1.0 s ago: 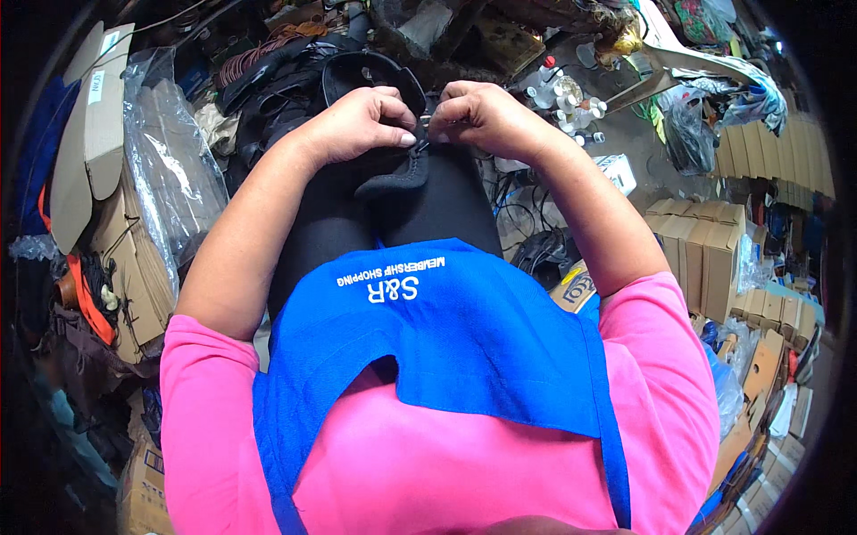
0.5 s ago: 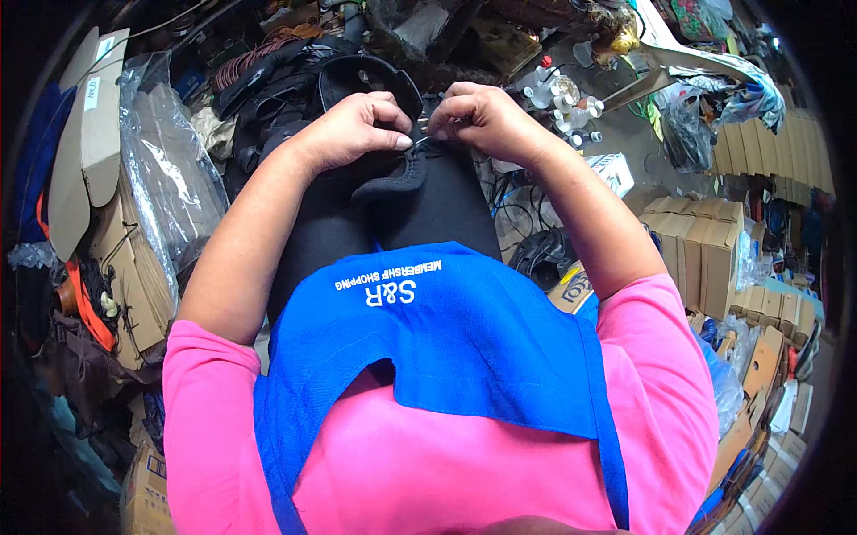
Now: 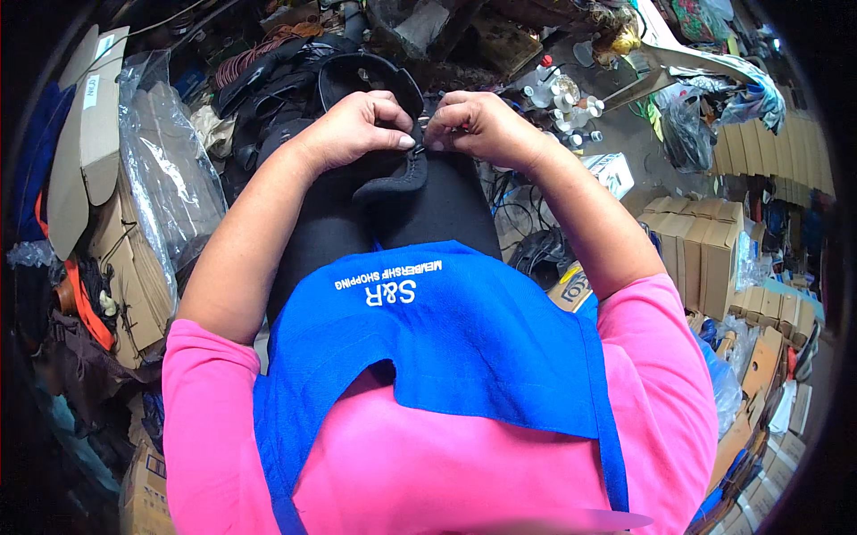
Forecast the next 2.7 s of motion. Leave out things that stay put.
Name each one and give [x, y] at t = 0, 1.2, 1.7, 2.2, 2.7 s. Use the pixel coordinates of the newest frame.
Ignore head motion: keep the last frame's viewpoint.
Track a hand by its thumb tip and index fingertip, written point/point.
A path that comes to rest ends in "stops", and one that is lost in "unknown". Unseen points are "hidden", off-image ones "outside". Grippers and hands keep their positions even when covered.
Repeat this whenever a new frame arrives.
black shoe upper: [388, 134] [387, 130] [355, 128] [366, 126] [366, 126]
thin dark stitching thread: [419, 140] hidden [422, 151] [354, 136] [370, 154]
left hand: [410, 147]/[407, 138] [395, 151]/[404, 126] [375, 178]/[370, 166] [246, 123]/[255, 126] [234, 180]/[244, 182]
right hand: [444, 146]/[432, 139] [432, 160]/[426, 156] [486, 128]/[478, 137] [458, 157]/[485, 159] [479, 167]/[499, 173]

